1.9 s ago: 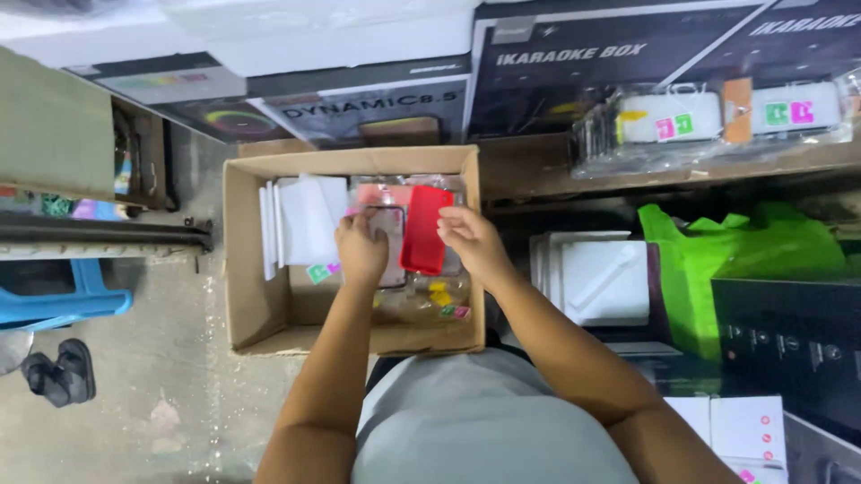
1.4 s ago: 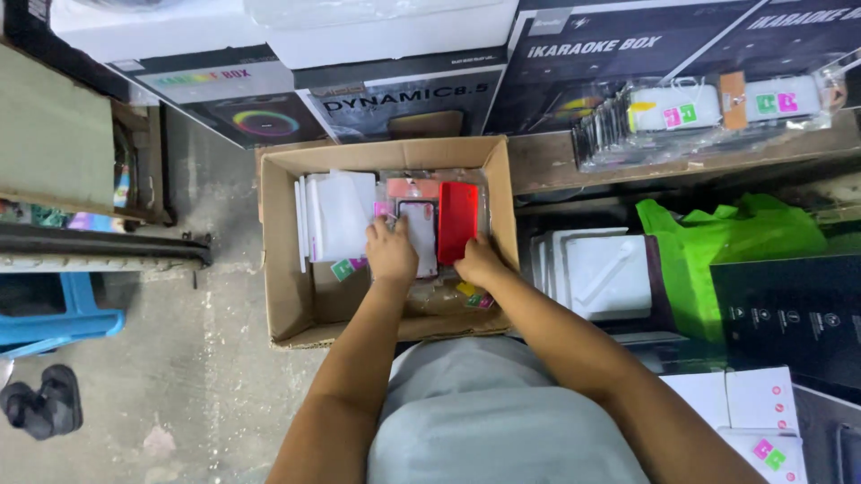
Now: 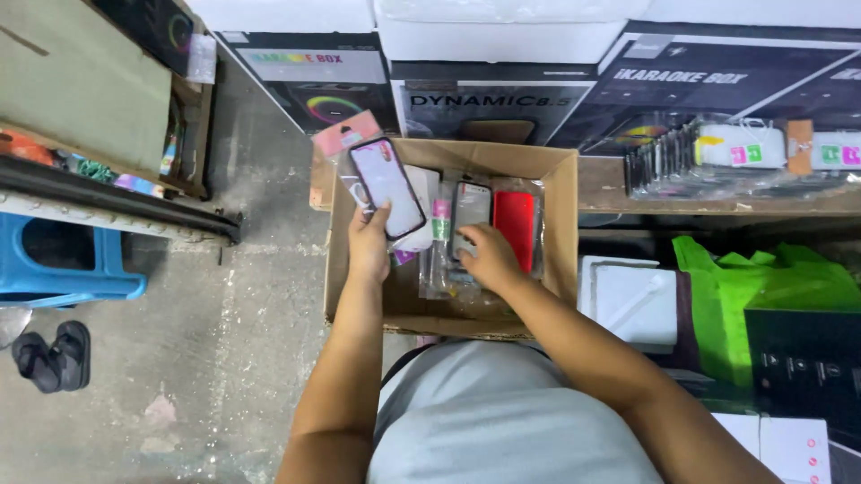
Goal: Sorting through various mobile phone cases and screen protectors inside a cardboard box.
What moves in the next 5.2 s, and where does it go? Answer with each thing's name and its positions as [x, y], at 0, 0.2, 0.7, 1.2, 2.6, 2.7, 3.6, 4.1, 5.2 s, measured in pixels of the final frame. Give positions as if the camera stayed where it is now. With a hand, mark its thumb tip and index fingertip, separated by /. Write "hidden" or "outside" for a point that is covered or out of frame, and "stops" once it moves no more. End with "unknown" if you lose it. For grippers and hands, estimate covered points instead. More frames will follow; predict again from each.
clear phone case with dark rim: [387, 187] [370, 190] [355, 184] [347, 179] [389, 201] [389, 201] [358, 183] stops
clear plastic sleeve with pink header: [373, 177] [357, 181] [341, 175] [335, 170] [380, 190] [380, 190] [346, 174] [347, 168] [349, 166]
white screen protector packet: hidden hidden hidden hidden [474, 214] [469, 229] [466, 229] [426, 225] [426, 225]
left hand: [387, 203]/[385, 189] [367, 204]/[367, 191] [346, 197]/[350, 186] [339, 191]/[344, 177] [383, 214]/[385, 203] [383, 213]/[386, 204] [353, 196]/[357, 183] stops
right hand: [461, 252]/[459, 228] [424, 266]/[406, 253] [395, 259]/[389, 248] [372, 251]/[366, 233] [507, 228]/[506, 209] [503, 240]/[496, 226] [496, 222]/[530, 204] [401, 254]/[390, 222] [513, 231]/[507, 208]

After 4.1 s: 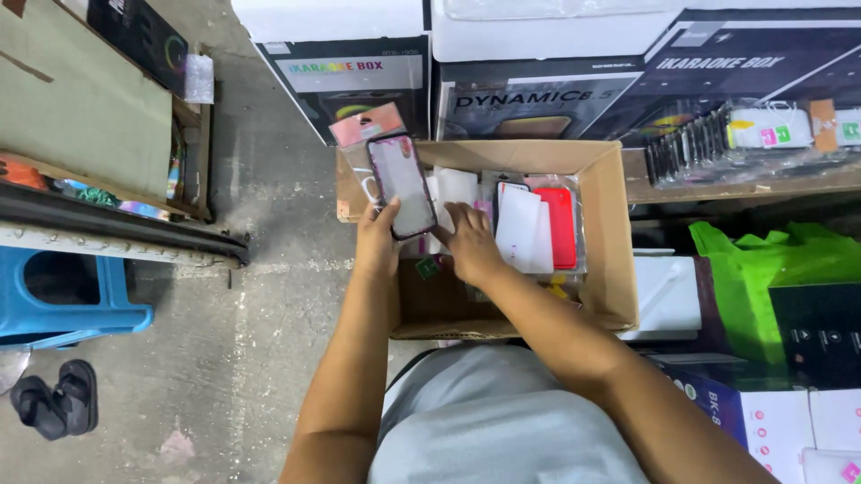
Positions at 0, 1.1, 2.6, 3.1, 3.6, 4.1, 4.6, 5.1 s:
clear phone case with dark rim: [402, 186] [405, 184] [446, 206] [446, 222] [467, 216] [517, 209] [566, 228] [559, 213]
clear plastic sleeve with pink header: [387, 175] [391, 173] [433, 197] [433, 213] [452, 206] [504, 195] [566, 212] [547, 194]
white screen protector sheet: hidden hidden [447, 205] [446, 220] [467, 215] [514, 202] [565, 224] [559, 208]
pink and green wipe sachets: [483, 210] [483, 210] [483, 210] [483, 210] [515, 180] [529, 212] [583, 234] [574, 215]
left hand: [395, 201]/[396, 189] [399, 201]/[398, 186] [443, 221]/[443, 208] [444, 236]/[444, 227] [464, 231]/[464, 219] [518, 228]/[513, 215] [562, 247]/[560, 231] [560, 229]/[556, 214]
right hand: [444, 259]/[431, 227] [552, 228]/[545, 206] [498, 226]/[505, 208] [492, 234]/[490, 220] [528, 198]/[525, 202] [540, 221]/[548, 228] [577, 202]/[579, 205] [562, 223]/[574, 197]

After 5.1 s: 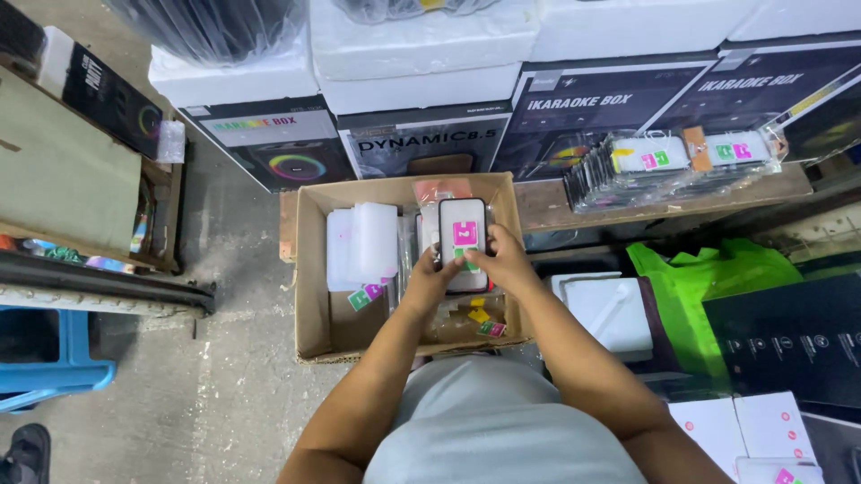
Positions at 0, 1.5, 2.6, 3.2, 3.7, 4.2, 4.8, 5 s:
clear plastic sleeve with pink header: [451, 229] [376, 194] [365, 183] [399, 177] [385, 182] [399, 188] [407, 191] [407, 194]
white screen protector sheet: [463, 241] [466, 256] [455, 256] [455, 257] [446, 245] stops
left hand: [461, 259]/[459, 246] [404, 212]/[407, 204] [401, 211]/[416, 203] [414, 216]/[427, 206] [402, 213]/[418, 205] [416, 217]/[430, 211] stops
right hand: [467, 253]/[479, 230] [476, 256]/[470, 238] [464, 256]/[456, 246] [461, 257]/[468, 212] [469, 250]/[452, 232] stops

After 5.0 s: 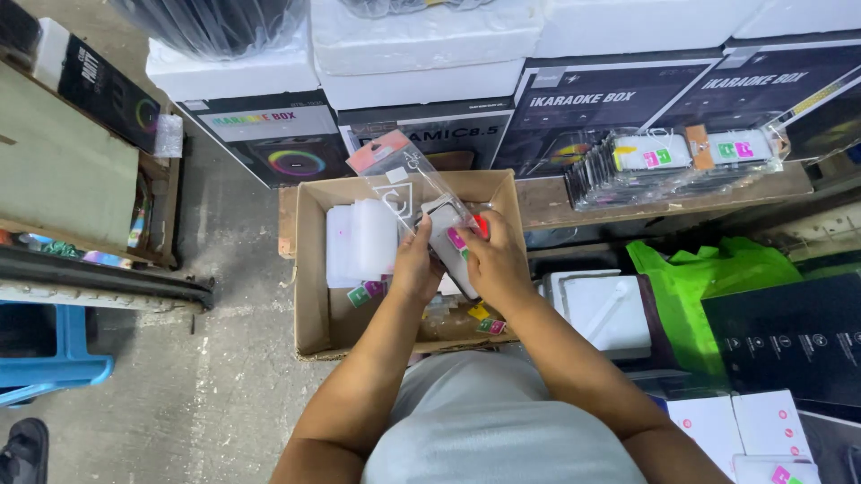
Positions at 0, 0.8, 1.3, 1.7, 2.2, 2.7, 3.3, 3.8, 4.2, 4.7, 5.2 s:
clear phone case with dark rim: [453, 247] [453, 252] [453, 250] [453, 249] [454, 250] [450, 251] [439, 200] [460, 202] [480, 205] stops
clear plastic sleeve with pink header: [410, 192] [412, 197] [418, 191] [422, 194] [426, 204] [431, 198] [436, 192] [459, 192] [483, 198] [484, 208] [478, 206]
white screen protector sheet: [452, 246] [451, 251] [452, 249] [452, 248] [453, 249] [448, 250] [438, 199] [459, 199] [479, 203] stops
pink and green wipe sachets: [459, 242] [453, 249] [460, 250] [468, 253] [469, 261] [465, 262] [456, 212] [476, 221] [493, 216] stops
left hand: [424, 217]/[440, 210] [421, 221]/[431, 210] [424, 218]/[444, 213] [428, 222]/[450, 221] [430, 222]/[453, 224] [426, 222]/[443, 220] [443, 231]/[450, 219] [465, 242]/[466, 225] [475, 259]/[458, 240] [457, 241]/[448, 250] [470, 252]/[458, 249]
right hand: [473, 252]/[457, 228] [463, 255]/[449, 231] [467, 245]/[452, 231] [469, 242]/[465, 234] [475, 243]/[466, 240] [472, 310]/[458, 228] [474, 293]/[469, 237] [494, 239]/[499, 239] [507, 233]/[511, 235] [509, 238]/[513, 245] [510, 257]/[514, 240]

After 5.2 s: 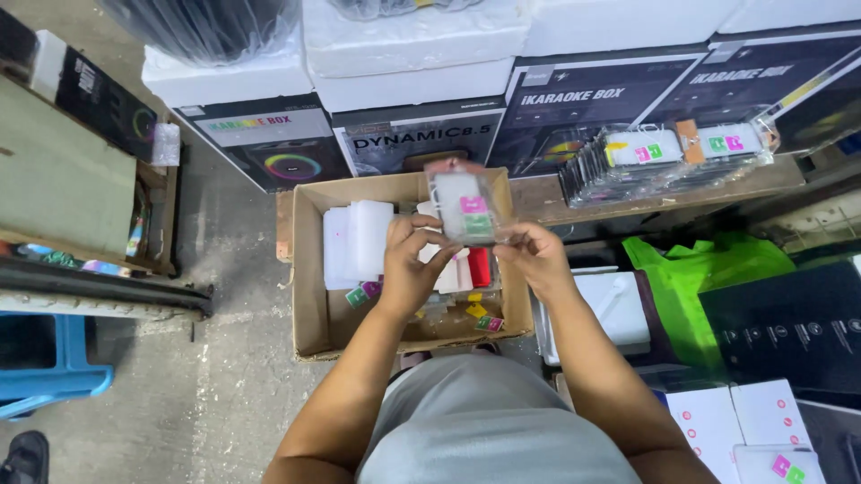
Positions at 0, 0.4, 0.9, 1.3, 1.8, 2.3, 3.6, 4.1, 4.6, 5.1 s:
clear phone case with dark rim: [463, 206] [458, 264] [439, 258] [434, 256] [425, 212] [408, 197] [433, 203] [555, 192] [656, 151] [654, 130]
clear plastic sleeve with pink header: [463, 202] [458, 267] [439, 254] [437, 253] [425, 212] [409, 193] [436, 196] [560, 188] [663, 149] [660, 131]
white screen protector sheet: [461, 204] hidden hidden hidden [425, 212] [407, 195] [432, 202] [554, 191] [656, 150] [654, 129]
pink and green wipe sachets: [475, 215] hidden hidden hidden hidden [419, 189] [449, 205] [561, 202] [667, 159] [661, 138]
left hand: [455, 247]/[443, 244] [448, 243]/[431, 236] [428, 248]/[420, 233] [415, 230]/[398, 229] [401, 219]/[389, 225] [394, 222]/[383, 234] [412, 242]/[397, 252] [513, 215]/[514, 214] [626, 174]/[600, 150] [632, 169]/[625, 134]
right hand: [497, 251]/[501, 235] [489, 242]/[495, 238] [474, 243]/[479, 239] [461, 228]/[464, 226] [451, 218]/[449, 226] [434, 220]/[447, 234] [449, 241]/[486, 198] [561, 232]/[561, 226] [650, 180]/[649, 182] [640, 175]/[632, 180]

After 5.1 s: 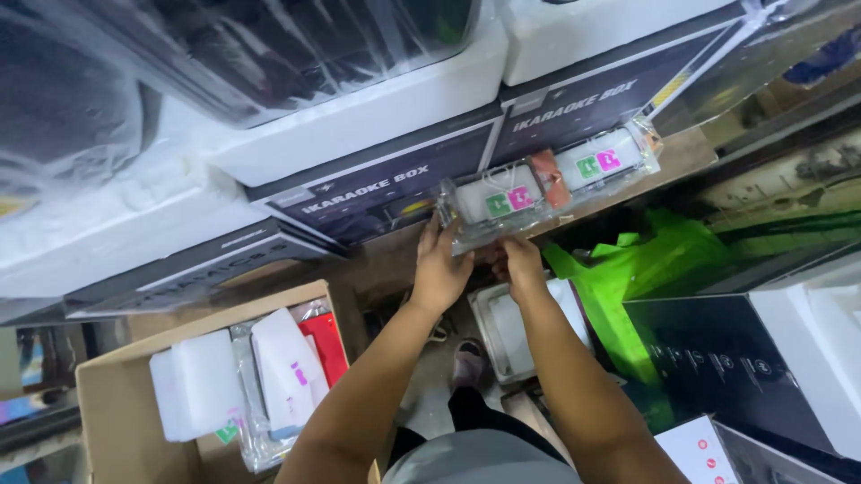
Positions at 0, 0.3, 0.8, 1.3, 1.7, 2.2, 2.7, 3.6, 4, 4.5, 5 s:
red phone case with clear bag: [326, 348] [326, 348] [326, 348] [326, 348] [326, 348] [326, 348] [309, 338] [243, 371] [237, 373] stops
white screen protector packet: hidden hidden [294, 398] [294, 398] [294, 398] [294, 398] [294, 398] [312, 372] [319, 361] [286, 363] [248, 376]
white screen protector packet with pink label: [285, 359] [285, 359] [289, 349] [286, 347] [258, 370] [230, 382] stops
left hand: [469, 254]/[454, 217] [388, 295]/[375, 269] [284, 390]/[273, 371] [290, 396]/[279, 370] [299, 376]/[283, 355] [284, 386]/[265, 355] [278, 375]/[249, 354] [231, 380]/[234, 367] [226, 384]/[229, 374] [219, 383]/[226, 373] [216, 386]/[226, 373]
right hand: [503, 238]/[495, 245] [450, 265]/[448, 276] [319, 355]/[329, 326] [325, 351]/[333, 342] [321, 358]/[343, 330] [347, 363]/[355, 343] [327, 350]/[311, 332] [306, 399]/[319, 336] [330, 360]/[347, 311] [337, 334]/[323, 331] [299, 351]/[290, 352]

